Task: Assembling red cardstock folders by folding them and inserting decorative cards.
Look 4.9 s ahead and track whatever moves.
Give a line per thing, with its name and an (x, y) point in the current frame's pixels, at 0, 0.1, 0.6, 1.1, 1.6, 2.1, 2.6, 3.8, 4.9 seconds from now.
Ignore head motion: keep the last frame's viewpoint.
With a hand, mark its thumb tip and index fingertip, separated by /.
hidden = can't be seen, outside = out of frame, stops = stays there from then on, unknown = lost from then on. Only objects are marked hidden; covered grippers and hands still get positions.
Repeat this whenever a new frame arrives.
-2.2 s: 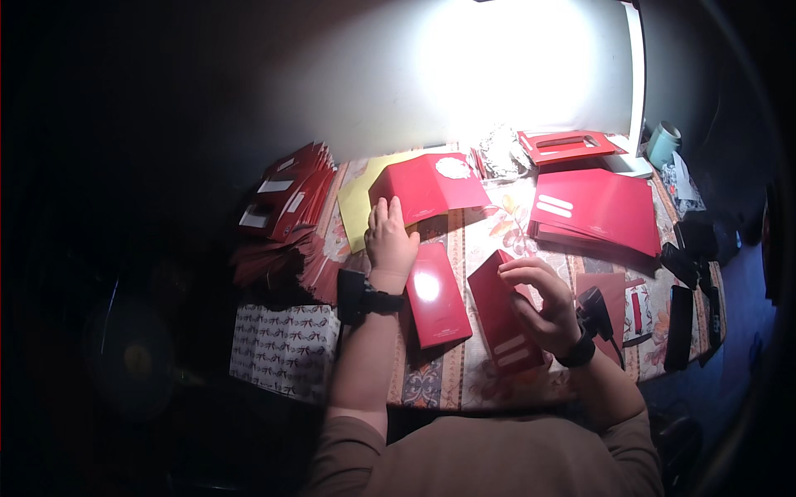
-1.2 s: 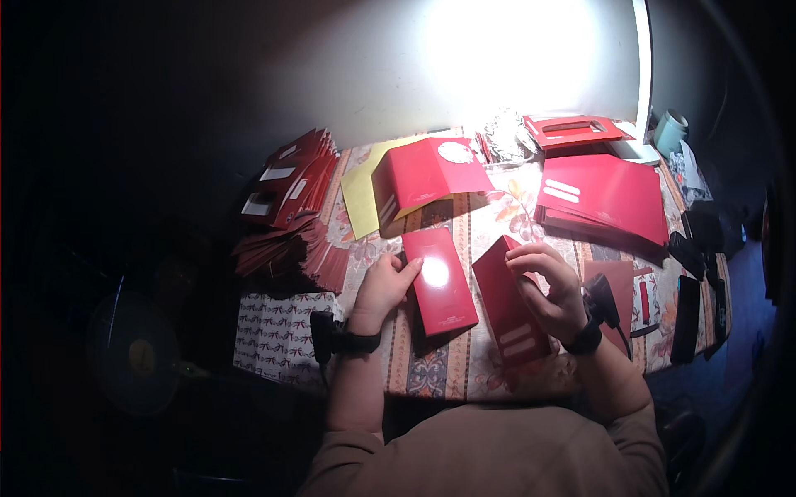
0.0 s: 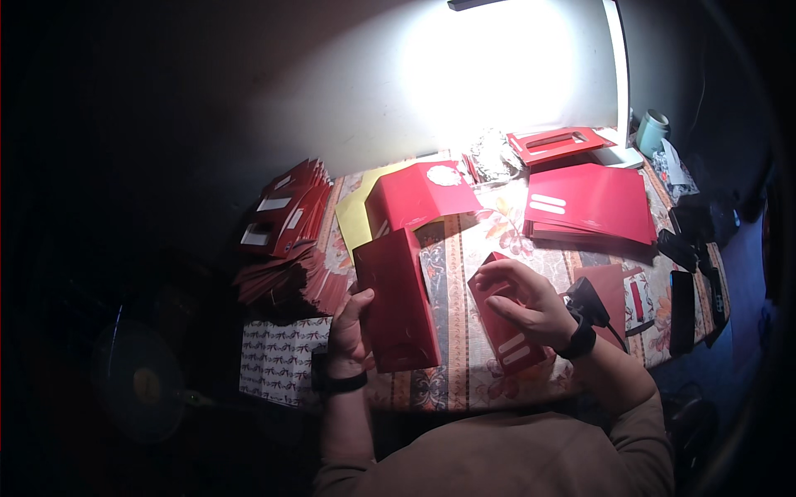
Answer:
red folded card with wreath ornament: (398, 302) (397, 303) (412, 305) (459, 302) (438, 304) (438, 328) stops
red folded card with wreath ornament: (422, 193) (422, 193) (422, 193) (422, 193) (422, 193) (422, 193) (422, 193) (422, 193) (466, 238)
left hand: (370, 294)/(381, 272) (370, 296)/(383, 274) (382, 299)/(392, 274) (437, 306)/(431, 288) (423, 292)/(422, 296) (404, 250)/(385, 235) (401, 240)/(380, 211) (405, 253)/(383, 219) (414, 300)/(389, 252)
right hand: (490, 303)/(482, 271) (489, 302)/(481, 272) (488, 306)/(478, 275) (477, 316)/(475, 258) (486, 308)/(493, 243) (495, 301)/(491, 261) (501, 298)/(495, 262) (502, 301)/(492, 263) (504, 277)/(498, 237)

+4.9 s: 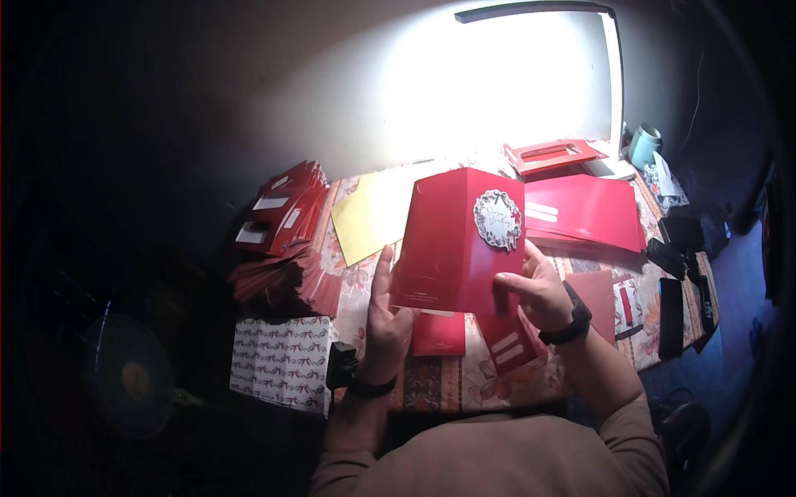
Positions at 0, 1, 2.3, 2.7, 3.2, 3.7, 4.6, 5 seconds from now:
red folded card with wreath ornament: (463, 241) (445, 258) (449, 251) (470, 235) (480, 227) (423, 277) (436, 296) (437, 308)
left hand: (411, 300)/(387, 253) (417, 279)/(416, 253) (448, 275)/(442, 247) (425, 271)/(411, 248) (431, 287)/(433, 268) (418, 299)/(423, 277) (420, 306)/(412, 278) (421, 322)/(404, 292)
right hand: (498, 279)/(494, 241) (502, 282)/(506, 238) (489, 318)/(475, 274) (512, 285)/(497, 251) (510, 275)/(502, 248) (474, 333)/(465, 308) (507, 290)/(497, 282) (509, 292)/(496, 284)

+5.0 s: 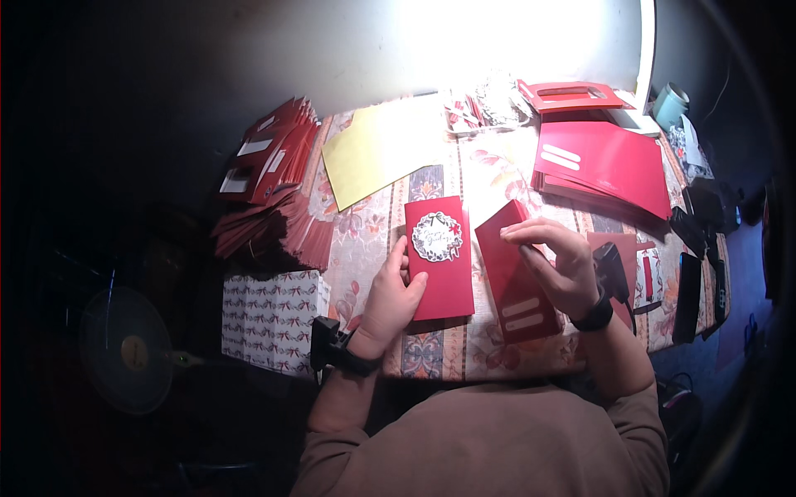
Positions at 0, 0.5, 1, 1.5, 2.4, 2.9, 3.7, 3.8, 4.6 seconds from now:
red folded card with wreath ornament: (439, 257) (440, 255) (444, 254) (443, 254) (444, 253) (438, 249) (396, 235) (399, 236) (411, 199)
left hand: (422, 275)/(402, 239) (422, 274)/(403, 237) (426, 271)/(411, 237) (425, 270)/(410, 237) (431, 264)/(402, 227) (422, 258)/(410, 242) (377, 246)/(367, 232) (379, 247)/(370, 232) (391, 207)/(383, 191)
right hand: (525, 250)/(511, 240) (546, 235)/(537, 215) (554, 247)/(546, 225) (550, 257)/(541, 234) (540, 263)/(533, 245) (539, 262)/(530, 247) (538, 262)/(532, 248) (538, 262)/(532, 248) (547, 256)/(547, 224)

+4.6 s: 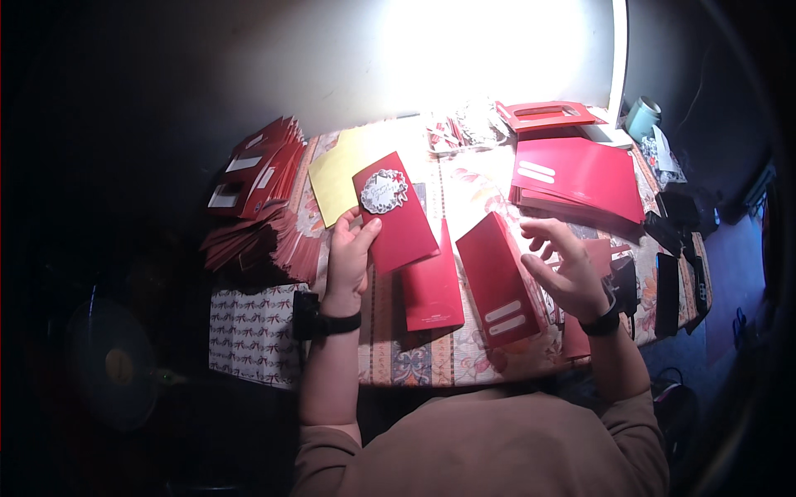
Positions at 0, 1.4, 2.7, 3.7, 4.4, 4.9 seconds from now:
red folded card with wreath ornament: (396, 212) (399, 171) (422, 175) stops
pale yellow sheet: (345, 168) (345, 168) (342, 119) (266, 155) (266, 162) (266, 162)
left hand: (377, 220)/(369, 206) (431, 209)/(414, 197) (332, 164)/(310, 151) (264, 165)/(256, 170) (347, 166)/(345, 163) (354, 151)/(352, 148)
right hand: (526, 259)/(525, 229) (531, 301)/(534, 260) (524, 308)/(533, 265) (525, 308)/(535, 265) (526, 310)/(535, 266) (523, 314)/(532, 271)

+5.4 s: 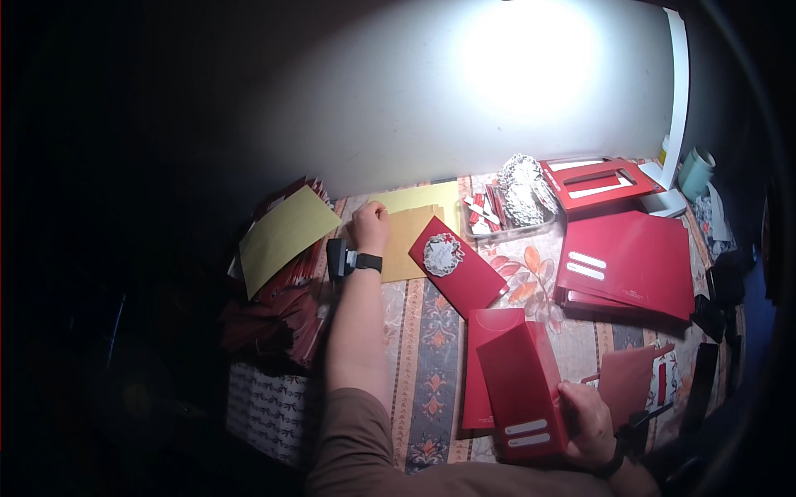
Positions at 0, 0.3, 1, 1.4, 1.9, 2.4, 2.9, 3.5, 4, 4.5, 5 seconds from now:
red folded card with wreath ornament: (479, 369) (479, 369) (479, 369) (479, 369) (479, 369) (479, 369) (479, 369) (479, 369) (514, 358) (469, 332) (425, 332)
red folded card with two white labels: (522, 390) (520, 391) (518, 390) (521, 391) (520, 392) (518, 395) (529, 391) (523, 404) (575, 362) (623, 334) (591, 351)
small strip of adhesive tape: hidden hidden hidden (413, 194) (418, 202) (426, 214) (462, 329) hidden hidden hidden hidden
left hand: (384, 212)/(381, 211) (376, 209)/(377, 210) (378, 210)/(382, 210) (396, 198)/(395, 194) (410, 193)/(407, 194) (423, 215)/(425, 214) (451, 338)/(455, 336) (460, 354)/(461, 353) (500, 364)/(492, 368) (438, 336)/(442, 338) (368, 334)/(380, 326)
right hand: (548, 428)/(565, 389) (547, 429)/(564, 390) (548, 428)/(565, 390) (551, 426)/(566, 389) (548, 432)/(563, 392) (534, 452)/(552, 406) (560, 429)/(570, 397) (541, 444)/(545, 416) (617, 396)/(630, 363) (670, 384)/(672, 334) (639, 393)/(648, 352)

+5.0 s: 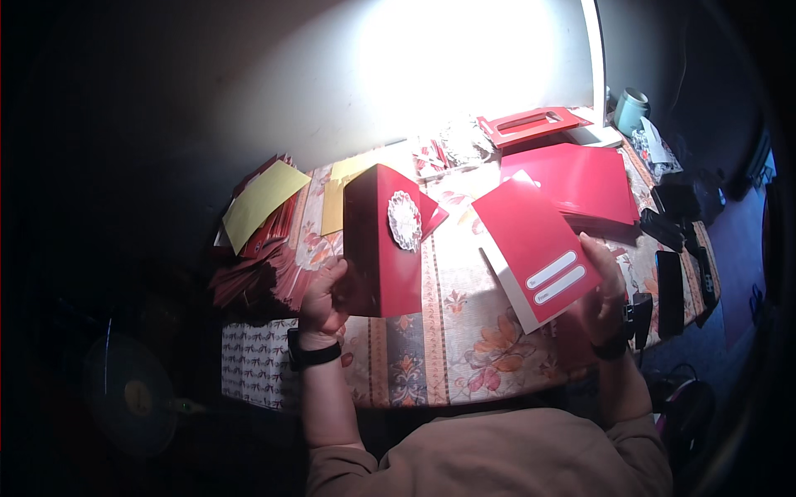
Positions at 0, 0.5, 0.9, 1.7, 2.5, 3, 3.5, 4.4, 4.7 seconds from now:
red folded card with wreath ornament: (383, 241) (372, 186) (447, 183) (452, 188) stops
red folded card with wreath ornament: (430, 214) (430, 214) (430, 214) (393, 205) stops
red folded card with two white labels: (535, 250) (533, 250) (537, 252) (537, 250) (486, 293) (488, 276) stops
small strip of adhesive tape: hidden hidden hidden hidden hidden (463, 320) (472, 326) (491, 346) (485, 330)
left hand: (339, 260)/(349, 253) (353, 199)/(353, 214) (433, 190)/(432, 198) (399, 245)/(386, 234) (446, 298)/(445, 278) (452, 316)/(464, 290) (459, 319)/(484, 298) (489, 356)/(492, 345) (471, 326)/(474, 322)
right hand: (587, 274)/(587, 240) (582, 274)/(584, 242) (582, 277)/(584, 244) (584, 282)/(587, 247) (519, 362)/(513, 297) (503, 337)/(505, 314) (484, 334)/(479, 322) (501, 356)/(504, 345) (528, 333)/(525, 320)

